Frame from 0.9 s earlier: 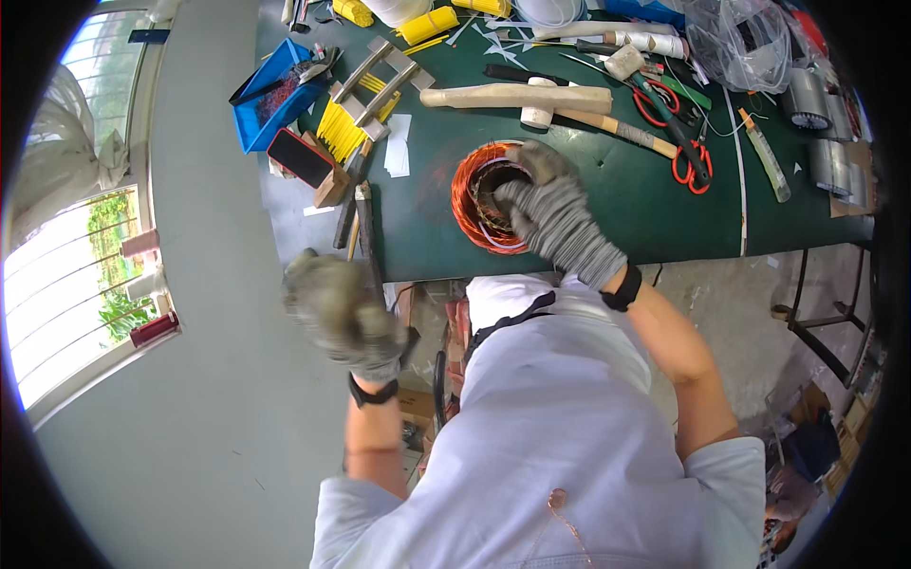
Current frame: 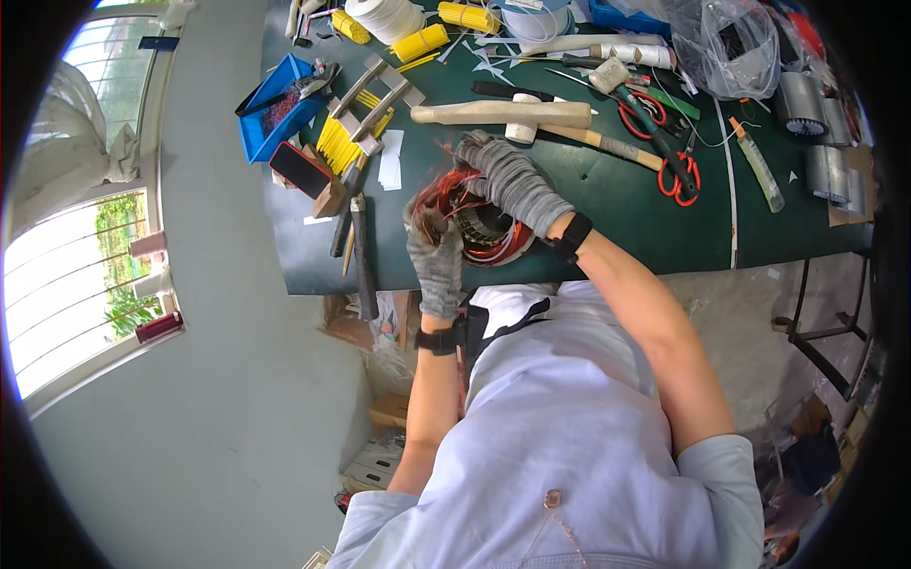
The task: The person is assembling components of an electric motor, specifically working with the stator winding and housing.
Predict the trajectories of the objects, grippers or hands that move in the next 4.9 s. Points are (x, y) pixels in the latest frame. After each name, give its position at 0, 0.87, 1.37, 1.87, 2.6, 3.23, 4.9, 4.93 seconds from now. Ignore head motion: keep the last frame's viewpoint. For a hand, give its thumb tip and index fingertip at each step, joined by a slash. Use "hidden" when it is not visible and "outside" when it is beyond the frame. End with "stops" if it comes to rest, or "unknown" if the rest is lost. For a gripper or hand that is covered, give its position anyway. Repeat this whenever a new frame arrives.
stator with copper windings in metal housing: (487, 219) (500, 204) (501, 200) (488, 211) (475, 208) (476, 217) stops
bunch of loose thin copper wires: (444, 189) (399, 232) (364, 268) (352, 234) (346, 235) hidden hidden hidden
reddish wooden chair with black armrests: (464, 349) (464, 349) hidden hidden hidden hidden (444, 362) (442, 361)
left hand: (457, 221)/(439, 199) (382, 232)/(389, 211) (526, 255)/(511, 229) (507, 242)/(491, 210) (522, 233)/(483, 207) (481, 287)/(473, 269) (454, 380)/(459, 372) (452, 380)/(457, 373)
right hand: (472, 181)/(464, 160) (574, 83)/(563, 54) (569, 75)/(570, 71) (527, 156)/(526, 142) (532, 217)/(546, 208) (613, 215)/(614, 205) (636, 238)/(638, 224) (634, 235)/(636, 221)

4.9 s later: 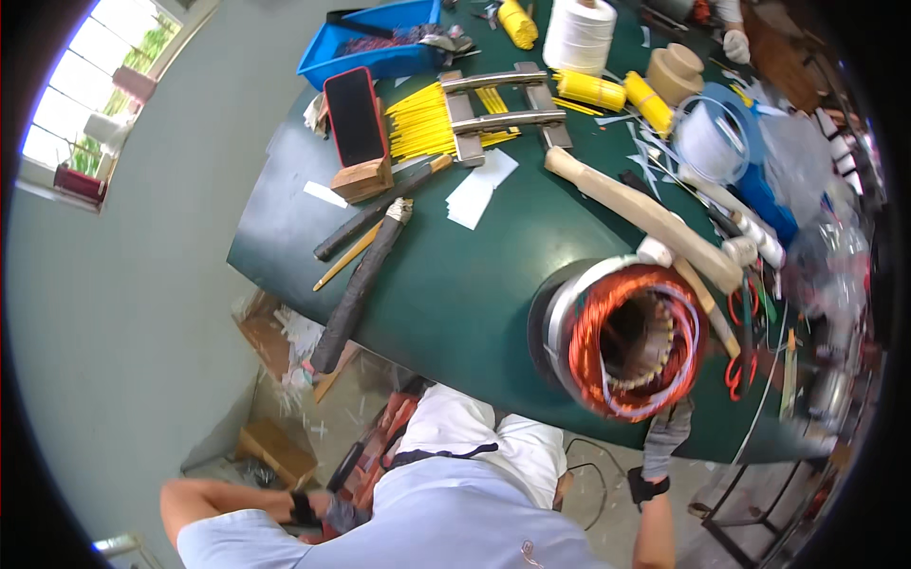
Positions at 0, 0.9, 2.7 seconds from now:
stator with copper windings in metal housing: (626, 339) (632, 334) (658, 402)
long thin metal lacing needle: hidden (694, 266) (759, 386)
reddish wooden chair with black armrests: (376, 452) (486, 490) (486, 490)
left hand: (381, 482)/(389, 474) (618, 358)/(629, 339) (529, 413)/(544, 405)
right hand: (668, 404)/(675, 391) (666, 315)/(660, 305) (729, 410)/(730, 398)

